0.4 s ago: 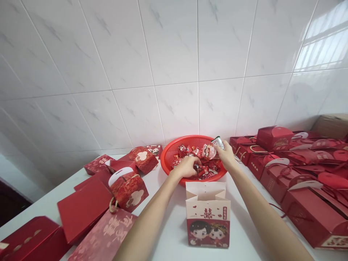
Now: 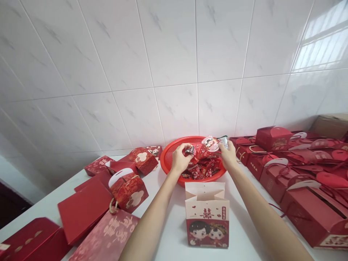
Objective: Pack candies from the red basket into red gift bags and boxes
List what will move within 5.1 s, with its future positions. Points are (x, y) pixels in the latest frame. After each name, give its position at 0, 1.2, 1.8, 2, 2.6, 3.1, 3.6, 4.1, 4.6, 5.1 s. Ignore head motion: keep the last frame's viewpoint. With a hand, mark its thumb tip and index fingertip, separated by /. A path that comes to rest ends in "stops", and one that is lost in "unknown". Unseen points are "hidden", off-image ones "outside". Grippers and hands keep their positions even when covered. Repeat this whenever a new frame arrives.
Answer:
bunch of red and white candy packets: (213, 144) (216, 147) (212, 147) (208, 156) (207, 158) (207, 157) (214, 149) (213, 147) stops
left hand: (191, 155)/(192, 147) (206, 180)/(210, 166) (200, 153)/(203, 152) (201, 151)/(203, 150) (202, 158)/(206, 147) (203, 155)/(202, 142) (207, 172)/(214, 166) (210, 173)/(210, 162) (207, 171)/(206, 168) (203, 160)/(201, 155)
right hand: (218, 141)/(221, 143) (215, 143)/(216, 142) (212, 144)/(210, 143) (208, 146)/(204, 148) (207, 150)/(210, 150) (202, 151)/(206, 154) (217, 142)/(220, 145) (217, 142)/(220, 143) (218, 141)/(220, 143) (213, 139)/(213, 140)

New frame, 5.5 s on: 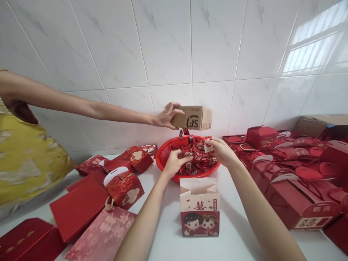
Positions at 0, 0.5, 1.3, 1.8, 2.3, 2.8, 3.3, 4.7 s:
bunch of red and white candy packets: (206, 146) (201, 150) (202, 147) (203, 146) (202, 146) (198, 148) (198, 147) (211, 139)
red candy packet with white emblem: hidden (187, 151) (190, 151) (193, 151) (184, 146) (179, 142) hidden hidden
left hand: (196, 158)/(194, 153) (195, 155)/(193, 152) (196, 157)/(190, 161) (197, 154)/(190, 162) (187, 146)/(186, 151) (181, 145)/(180, 146) (178, 146)/(181, 143) (181, 159)/(184, 155)
right hand: (204, 141)/(202, 142) (197, 152)/(196, 152) (203, 141)/(201, 142) (202, 142)/(201, 143) (201, 141)/(201, 143) (198, 144)/(195, 144) (197, 144)/(195, 143) (213, 133)/(210, 135)

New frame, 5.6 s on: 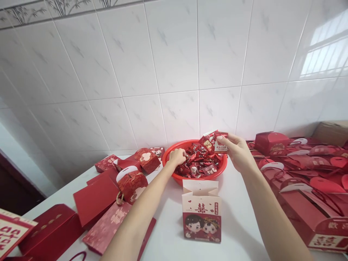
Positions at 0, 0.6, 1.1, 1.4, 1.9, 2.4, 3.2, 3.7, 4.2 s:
cream and red cartoon couple gift bag: (202, 215) (202, 215) (202, 215) (202, 215) (197, 197) (195, 198) (195, 198) (197, 197) (195, 182)
bunch of red and white candy packets: (215, 143) (218, 141) (216, 141) (214, 142) (207, 152) (190, 179) hidden hidden hidden
small red and gold candy packet: (185, 154) (185, 151) (196, 173) hidden hidden hidden hidden hidden hidden
left hand: (182, 159)/(186, 158) (186, 148)/(186, 147) (194, 167)/(197, 158) (196, 182)/(200, 186) (193, 187)/(194, 179) (191, 191)/(190, 181) (190, 191)/(193, 174) (192, 190)/(195, 173) (181, 165)/(185, 158)
right hand: (216, 136)/(212, 135) (220, 135)/(216, 137) (217, 136)/(214, 135) (216, 138)/(212, 135) (209, 147)/(203, 146) (193, 171)/(192, 173) (194, 168)/(188, 170) (200, 158)/(198, 157) (199, 162)/(197, 149)

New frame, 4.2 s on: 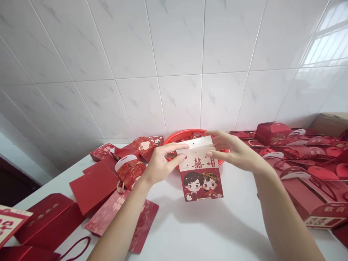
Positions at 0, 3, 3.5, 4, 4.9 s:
red bride and groom gift bag: (126, 153) hidden (119, 156) (143, 170) (200, 206)
left hand: (186, 154)/(190, 146) (122, 141)/(124, 138) (118, 151)/(118, 153) unknown
right hand: (207, 151)/(203, 137) (209, 243)/(197, 247) (206, 237)/(197, 242) (209, 235)/(197, 240) (209, 206)/(209, 187)

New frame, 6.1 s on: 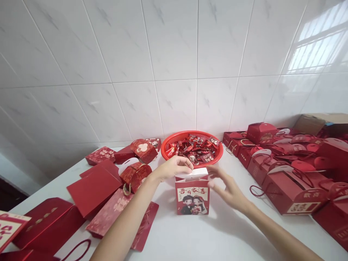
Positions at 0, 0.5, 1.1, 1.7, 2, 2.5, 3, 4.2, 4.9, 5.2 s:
red bride and groom gift bag: (192, 194) (214, 219) (214, 219) (214, 219) (214, 219) (218, 236) (196, 227) (193, 215) stops
left hand: (193, 172)/(192, 172) (191, 158)/(189, 161) (192, 166)/(189, 157) (192, 163)/(189, 162) (190, 160)/(188, 162) (189, 155)/(189, 159) (189, 155)/(190, 158) (191, 159)/(188, 160) (195, 146)/(192, 145) (190, 143)/(188, 139)
right hand: (208, 179)/(205, 168) (195, 166)/(191, 150) (196, 148)/(194, 138) (193, 141)/(192, 134) (200, 136)/(198, 136) (201, 222)/(206, 209) (191, 201)/(198, 204) (202, 136)/(205, 142) (195, 140)/(195, 143) (195, 147)/(192, 139)

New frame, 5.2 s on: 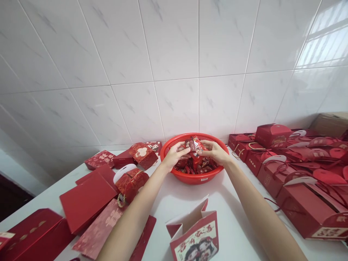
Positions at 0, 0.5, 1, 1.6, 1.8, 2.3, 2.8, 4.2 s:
bunch of red patterned candy packets: (196, 146) (197, 148) (207, 139) (217, 137) (217, 137) (215, 138) (214, 138) (210, 139)
left hand: (192, 149)/(190, 144) (194, 153)/(189, 145) (199, 160)/(194, 158) (199, 155)/(198, 157) (192, 150)/(192, 153) (191, 143)/(192, 141) (183, 143)/(188, 140) (190, 146)/(189, 152)
right hand: (197, 154)/(194, 145) (199, 150)/(199, 146) (204, 141)/(205, 138) (213, 136)/(217, 136) (213, 136)/(217, 136) (211, 138)/(214, 136) (209, 139)/(213, 137) (207, 141)/(210, 139)

